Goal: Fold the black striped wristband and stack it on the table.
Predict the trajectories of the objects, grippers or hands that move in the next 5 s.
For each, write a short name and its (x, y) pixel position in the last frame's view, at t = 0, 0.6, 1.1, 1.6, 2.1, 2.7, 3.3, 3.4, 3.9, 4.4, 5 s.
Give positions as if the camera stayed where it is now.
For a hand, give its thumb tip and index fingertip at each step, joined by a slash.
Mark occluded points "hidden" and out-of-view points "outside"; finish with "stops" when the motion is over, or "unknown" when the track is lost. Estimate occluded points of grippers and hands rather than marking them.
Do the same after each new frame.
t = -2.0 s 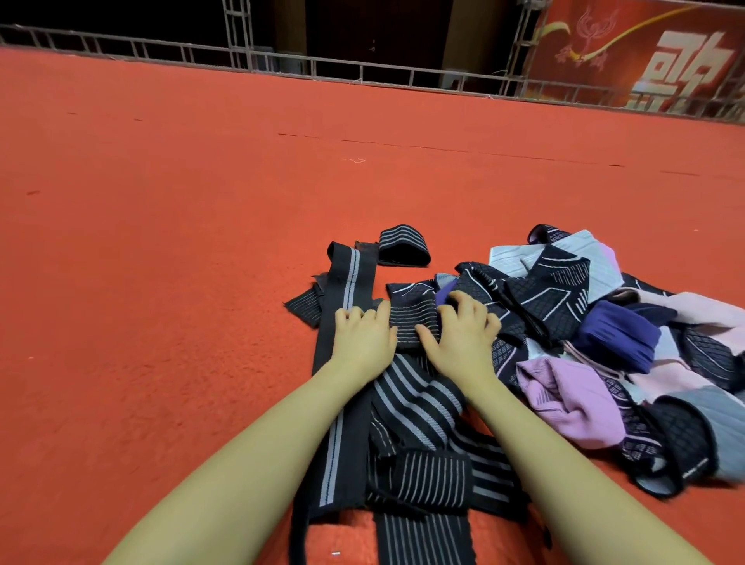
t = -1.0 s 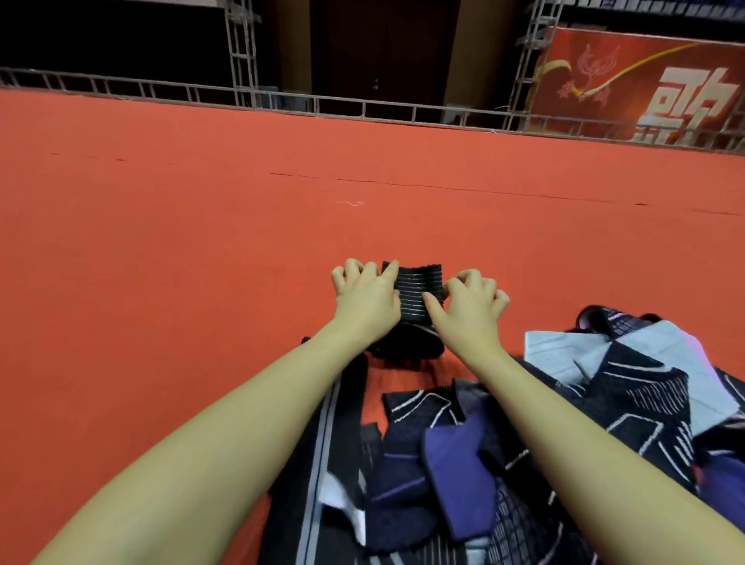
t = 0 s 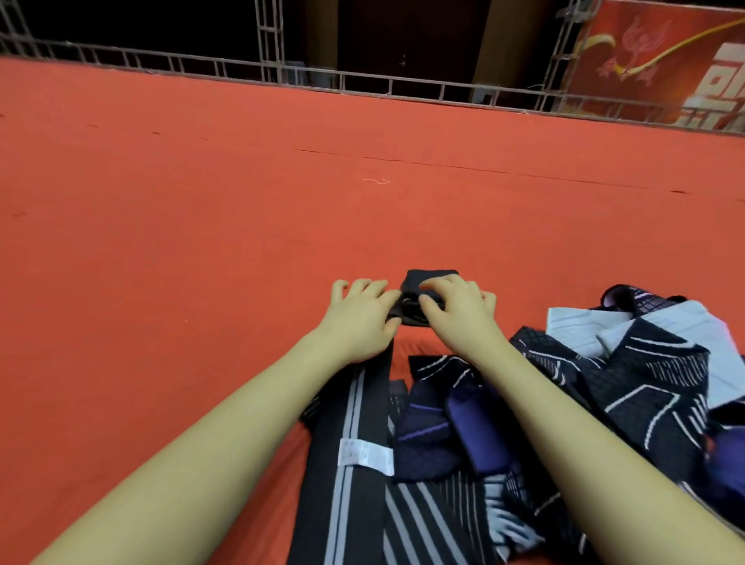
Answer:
black wristband with double gray center stripe: (349, 437) (366, 452) (368, 448) (358, 441) (360, 411) (367, 354) (433, 342) (448, 348) (485, 321) (526, 343) (381, 333)
left hand: (398, 313)/(398, 284) (346, 332)/(338, 290) (365, 313)/(360, 314) (380, 557)/(389, 521) outside outside/(298, 564) (496, 437)/(475, 416) (536, 446)/(515, 413) (542, 472)/(531, 447) (665, 463)/(657, 436) (367, 380)/(366, 341)
right hand: (422, 291)/(415, 283) (375, 335)/(383, 309) (401, 328)/(392, 325) outside outside outside (542, 461)/(547, 381) (546, 452)/(546, 373) (693, 429)/(651, 398) (723, 507)/(707, 425) (391, 405)/(411, 367)

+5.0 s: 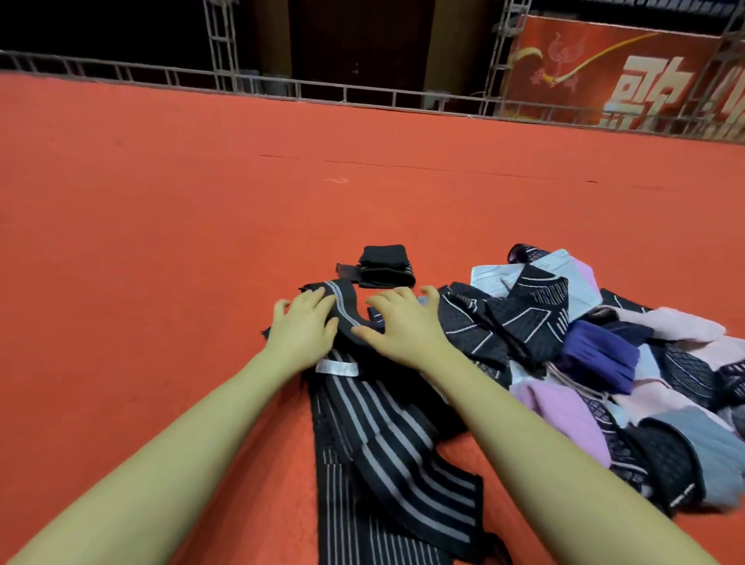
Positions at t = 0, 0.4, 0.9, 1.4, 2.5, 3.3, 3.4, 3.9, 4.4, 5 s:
black wristband with double gray center stripe: (348, 309) (329, 299) (330, 302) (356, 310) (351, 290) (385, 312) (387, 294) (381, 355) (417, 331) (423, 351)
left hand: (335, 313)/(332, 289) (325, 321)/(318, 298) (320, 335)/(312, 304) (328, 337)/(316, 334) (326, 336)/(329, 317) (333, 294)/(334, 302) (337, 277)/(338, 282) (348, 360)/(358, 337) (317, 335)/(325, 311) (328, 333)/(326, 320)
right hand: (352, 322)/(366, 300) (348, 309)/(354, 320) (344, 322)/(351, 328) (377, 289)/(380, 304) (370, 280)/(368, 289) (402, 297)/(400, 300) (415, 296)/(411, 296) (406, 348)/(421, 361) (322, 327)/(339, 291) (356, 313)/(355, 327)

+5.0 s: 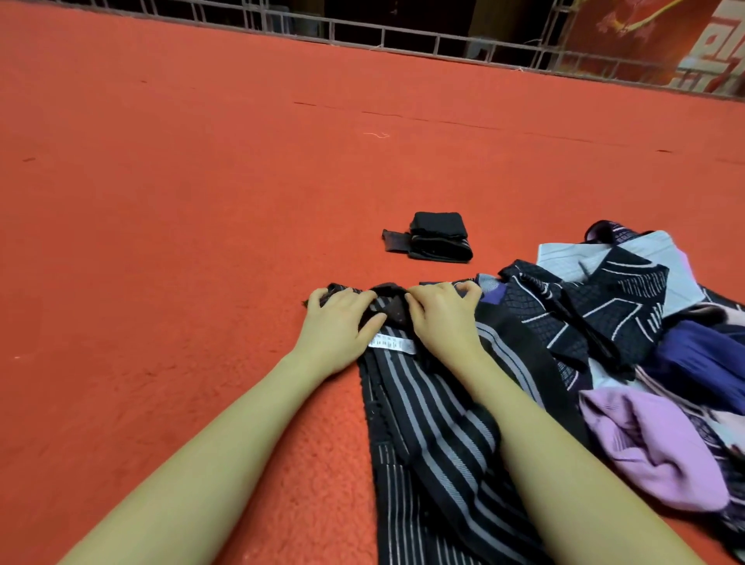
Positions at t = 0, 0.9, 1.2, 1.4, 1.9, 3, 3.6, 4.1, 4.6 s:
black wristband with double gray center stripe: (489, 340) (504, 352) (419, 363) (433, 361) (460, 364) (520, 328) (523, 329) (518, 323) (492, 325)
left hand: (381, 310)/(377, 295) (370, 287)/(380, 244) (326, 315)/(332, 303) (327, 319)/(334, 303) (369, 314)/(368, 302) (416, 293)/(433, 275) (442, 310)/(448, 301) (436, 297)/(440, 287) (399, 298)/(407, 291)
right hand: (413, 290)/(409, 305) (402, 291)/(398, 288) (450, 326)/(442, 310) (461, 357)/(500, 312) (528, 383)/(521, 369) (619, 326)/(607, 324) (624, 344)/(619, 347) (604, 310)/(631, 277) (601, 321)/(584, 267)

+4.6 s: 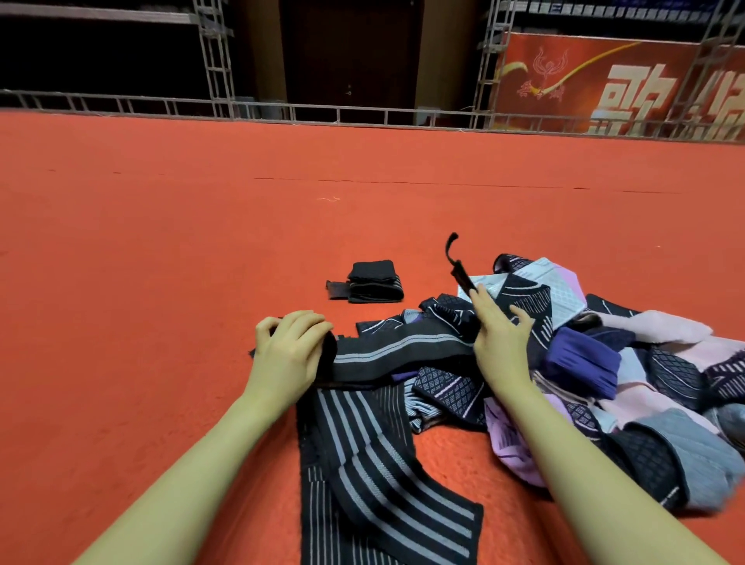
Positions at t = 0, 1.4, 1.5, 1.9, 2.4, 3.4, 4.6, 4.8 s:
black wristband with double gray center stripe: (402, 350) (304, 365) (304, 367) (323, 362) (327, 358) (338, 379) (357, 311) (362, 274)
left hand: (316, 335)/(326, 329) (247, 374)/(262, 370) (248, 386)/(261, 382) (287, 385)/(280, 370) (293, 389)/(292, 365) (325, 366)/(330, 349) (327, 320)/(329, 293) (334, 289)/(337, 266)
right hand: (493, 336)/(473, 293) (357, 368)/(357, 365) (362, 364)/(358, 358) (385, 350)/(416, 343) (392, 342)/(409, 335) (352, 369)/(342, 362) (380, 310)/(398, 313) (382, 276)/(400, 281)

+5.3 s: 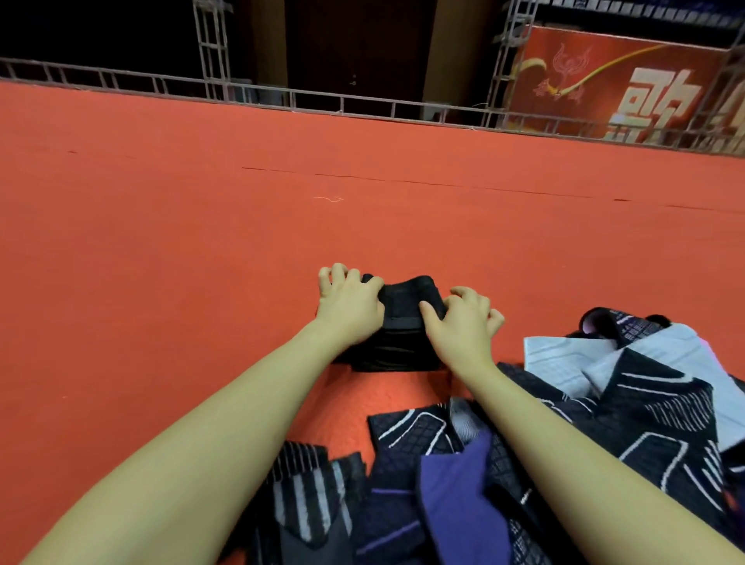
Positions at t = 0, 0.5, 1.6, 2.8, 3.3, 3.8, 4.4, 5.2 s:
black wristband with double gray center stripe: (402, 306) (393, 329) (397, 322) stops
black wristband with wide gray stripes: (320, 495) (320, 495) (320, 495) outside outside outside outside outside
navy and purple support sleeve: (431, 507) (431, 507) (407, 520) (399, 537) outside (489, 546) outside outside
left hand: (372, 295)/(378, 281) (380, 323)/(381, 300) outside/(330, 538) (286, 532)/(288, 536) (284, 477)/(286, 463) (256, 485)/(267, 476) outside outside
right hand: (427, 301)/(441, 308) (408, 329)/(407, 307) outside outside (502, 516)/(485, 524) (495, 514)/(475, 419) unknown

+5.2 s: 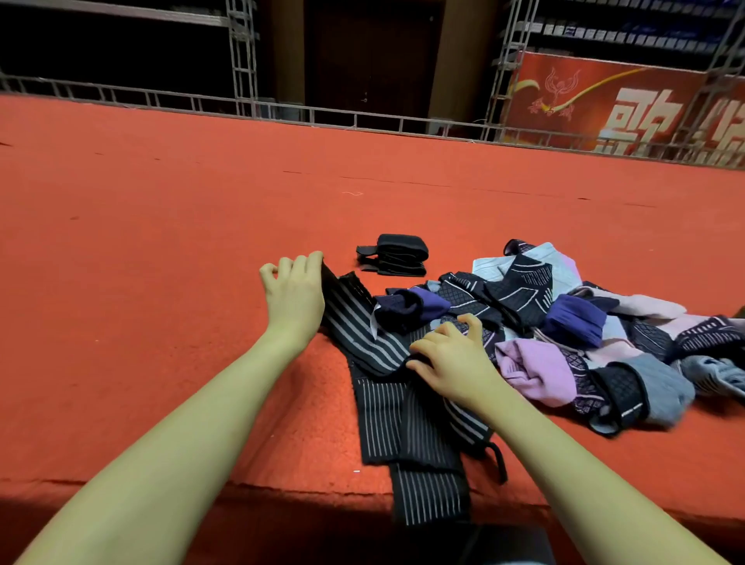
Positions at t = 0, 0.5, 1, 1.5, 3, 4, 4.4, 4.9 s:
black wristband with wide gray stripes: (390, 353) (401, 356) (390, 317) (390, 337) (367, 300) (392, 336) (359, 341) (401, 332)
left hand: (297, 288)/(309, 266) (342, 293)/(338, 297) (329, 245)/(327, 249) (311, 284)/(314, 282) (334, 312)/(339, 302) (376, 318)/(373, 311) (440, 316)/(443, 281) (474, 285)/(475, 281)
right hand: (409, 354)/(420, 358) (424, 373)/(416, 354) (470, 273)/(458, 255) (414, 315)/(430, 304) (388, 267)/(381, 254) (420, 306)/(440, 286) (466, 327)/(464, 319) (511, 281)/(513, 271)

